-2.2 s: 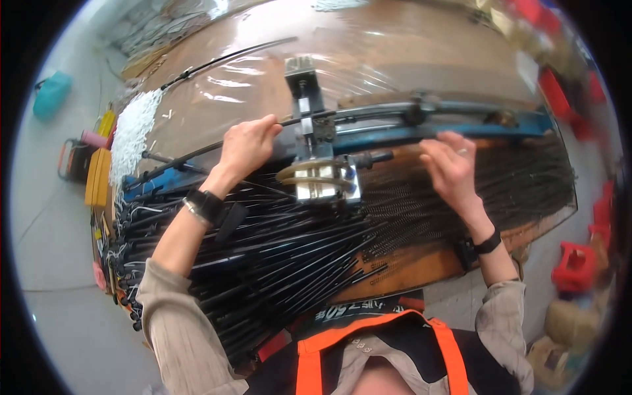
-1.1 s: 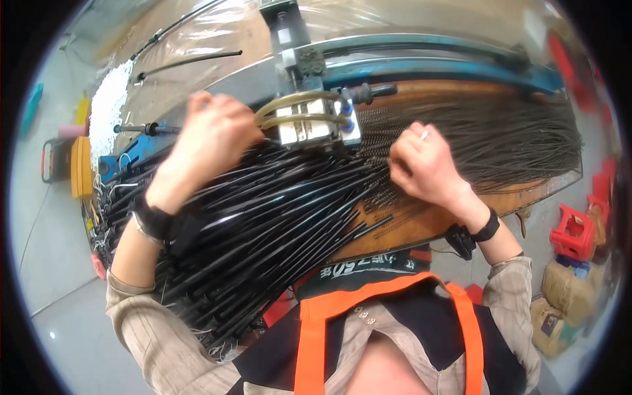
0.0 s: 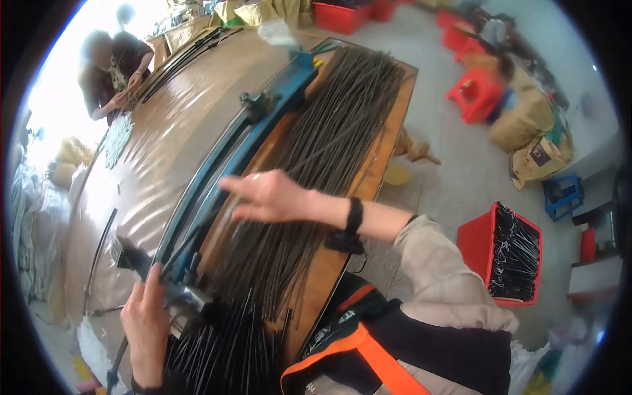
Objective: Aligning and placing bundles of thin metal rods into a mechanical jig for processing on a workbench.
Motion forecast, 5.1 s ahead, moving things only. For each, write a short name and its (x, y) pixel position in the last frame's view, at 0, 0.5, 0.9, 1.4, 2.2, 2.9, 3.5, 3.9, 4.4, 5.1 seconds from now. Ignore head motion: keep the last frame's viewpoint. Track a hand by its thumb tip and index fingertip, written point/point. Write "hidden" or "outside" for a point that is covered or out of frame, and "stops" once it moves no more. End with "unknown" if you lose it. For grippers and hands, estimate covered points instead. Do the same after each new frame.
black rod with collar: (153, 281) (163, 260) (144, 306) (82, 344) (121, 387) (147, 335) (149, 331) (148, 327) (138, 308) (125, 323)
long thin coil spring: (291, 168) (301, 148) (253, 205) (150, 223) (103, 292) (195, 221) (185, 243) hidden hidden hidden
metal jig slider block: (257, 105) (257, 105) (257, 105) (257, 105) (257, 105) (262, 124) (252, 145) (263, 111) stops
left hand: (157, 298)/(155, 273) (170, 260)/(178, 235) (143, 305)/(143, 283) (88, 358)/(77, 346) outside/(110, 392) (145, 340)/(145, 342) (147, 332)/(148, 336) (141, 317)/(142, 322) (142, 312)/(141, 314) (215, 382)/(209, 382)
right hand: (239, 214)/(229, 187) (235, 188)/(225, 163) (210, 242)/(192, 220) (197, 231)/(194, 228) (137, 317)/(139, 312) (222, 170)/(221, 167) (213, 209)/(198, 206) (216, 270)/(199, 268) (203, 277)/(196, 271) (243, 332)/(234, 333)

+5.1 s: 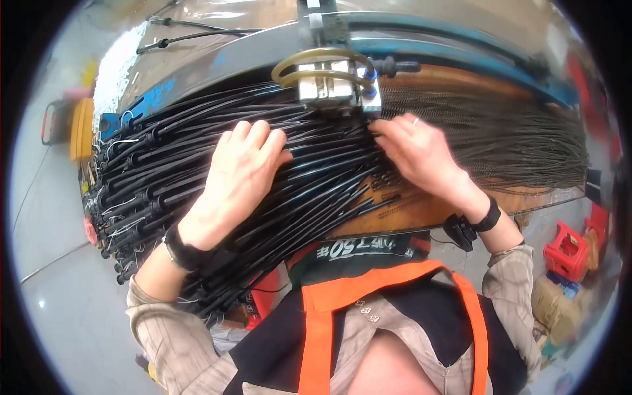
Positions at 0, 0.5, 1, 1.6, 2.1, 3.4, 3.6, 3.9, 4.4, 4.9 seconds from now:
black rod with collar: hidden (212, 195) (345, 118) (513, 41) (536, 56) outside hidden (85, 96) (107, 80) (117, 93)
long thin coil spring: hidden (451, 152) (491, 138) (560, 121) (565, 122) outside outside hidden hidden outside
left hand: (279, 156)/(275, 149) (272, 187)/(277, 168) (332, 138)/(358, 112) (458, 28)/(493, 24) (499, 53)/(519, 53) outside unknown
right hand: (385, 147)/(381, 136) (385, 156)/(380, 144) (432, 125)/(419, 105) (527, 93)/(539, 69) (573, 115)/(582, 114) (479, 54)/(478, 45) (384, 8)/(380, 5) (292, 7)/(293, 2) (282, 7)/(286, 6) (452, 14)/(444, 13)

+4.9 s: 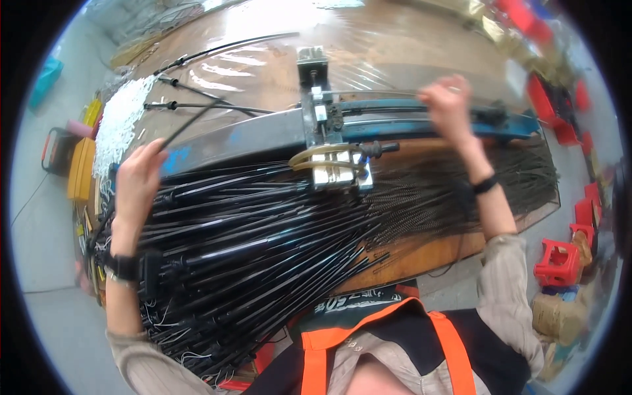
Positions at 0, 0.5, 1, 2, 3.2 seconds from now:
black rod with collar: (154, 152) (221, 138) (243, 121) (230, 102) (225, 133)
long thin coil spring: (360, 75) (413, 107) (402, 101) hidden hidden
metal jig slider block: (493, 117) (492, 118) (458, 112) (438, 107) (438, 107)
left hand: (164, 154)/(164, 140) (280, 121)/(269, 126) (285, 115)/(274, 119) (259, 101)/(251, 101) (270, 191)/(273, 180)
right hand: (429, 94)/(423, 95) (478, 113)/(480, 111) (448, 130)/(444, 113) (408, 196)/(407, 184) (395, 209)/(400, 202)

